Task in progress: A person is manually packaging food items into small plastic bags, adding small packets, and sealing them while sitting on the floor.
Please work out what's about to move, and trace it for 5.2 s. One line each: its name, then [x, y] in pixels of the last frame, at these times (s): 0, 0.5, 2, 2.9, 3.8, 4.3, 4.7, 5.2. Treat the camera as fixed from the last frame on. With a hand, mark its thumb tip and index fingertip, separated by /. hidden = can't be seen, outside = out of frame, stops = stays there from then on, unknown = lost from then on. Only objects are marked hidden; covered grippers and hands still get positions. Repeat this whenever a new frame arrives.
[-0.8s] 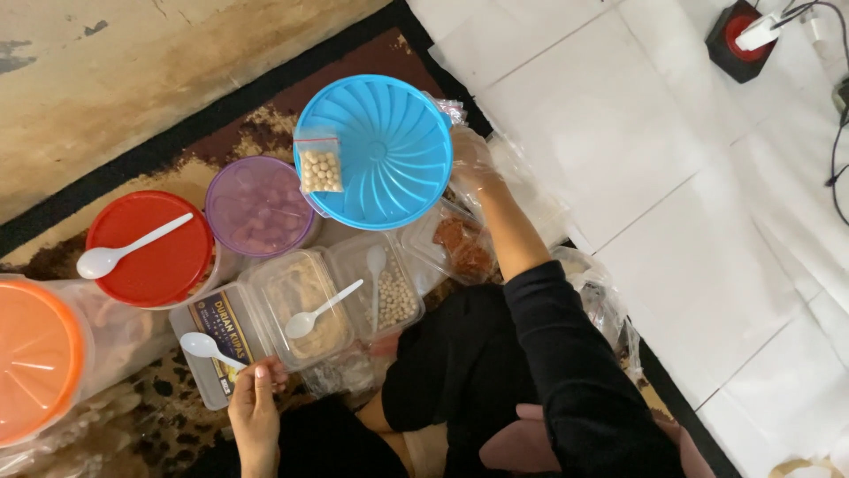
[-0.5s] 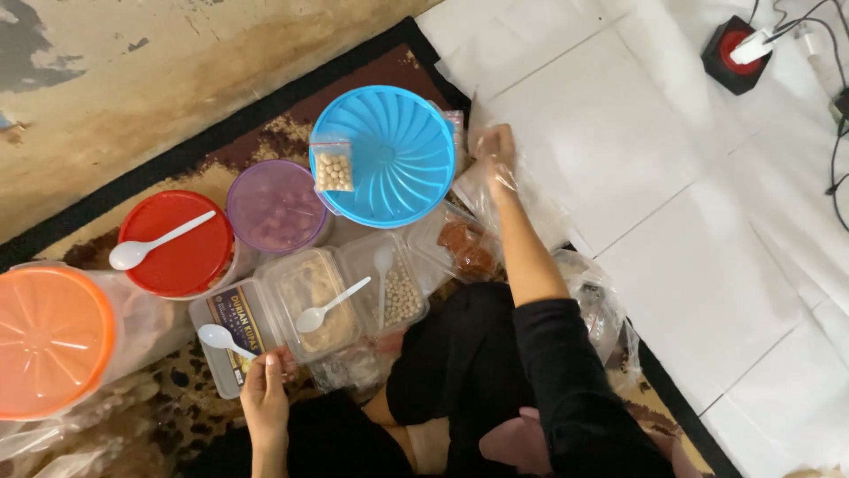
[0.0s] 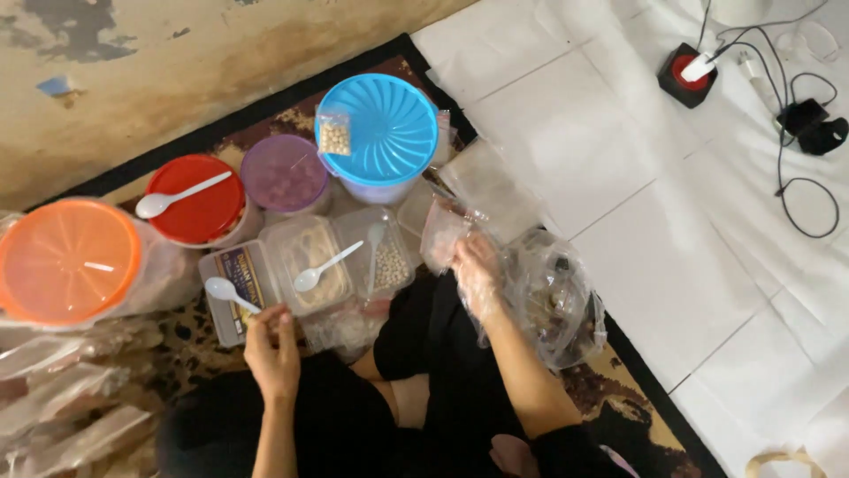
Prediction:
small clear zip bag: [444, 236] [359, 359] [326, 365] [313, 335] [315, 335] [328, 328] [347, 346] [330, 392]
small clear zip bag: hidden [363, 343] [540, 237] [473, 150] [473, 139] hidden hidden hidden
left hand: [284, 317]/[280, 310] [370, 390]/[348, 368] [295, 372]/[302, 375] [283, 340]/[310, 321] [288, 340]/[308, 323] [298, 332]/[324, 315] [317, 353]/[333, 351] [338, 402]/[304, 383]
right hand: [457, 244]/[465, 240] [361, 376]/[361, 379] [518, 223]/[508, 214] [457, 152]/[463, 157] [479, 142]/[469, 140] [442, 220]/[445, 218] [361, 343]/[365, 333] [341, 409]/[356, 405]

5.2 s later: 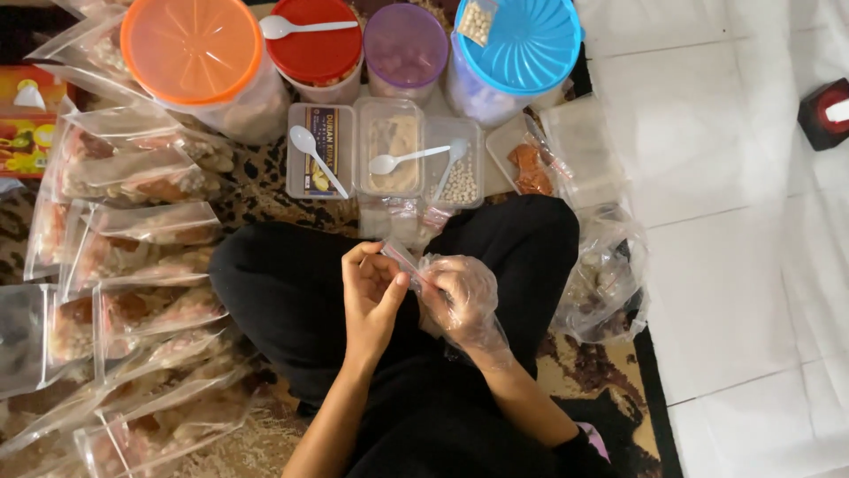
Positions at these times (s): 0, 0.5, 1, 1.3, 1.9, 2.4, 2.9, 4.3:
small clear zip bag: [402, 262] [367, 247] [379, 267] [412, 263] [427, 266] [411, 218] [370, 159] [363, 147]
left hand: [405, 274]/[377, 247] [394, 277]/[383, 251] [403, 289]/[411, 270] [439, 322]/[438, 287] [447, 323]/[436, 252] [426, 259]/[421, 198] [399, 189]/[370, 140] [378, 158]/[361, 129]
right hand: [411, 278]/[425, 280] [401, 299]/[388, 281] [405, 275]/[423, 264] [425, 271]/[428, 251] [427, 281]/[429, 237] [411, 222]/[419, 187] [373, 135]/[374, 125] [413, 77]/[416, 66]

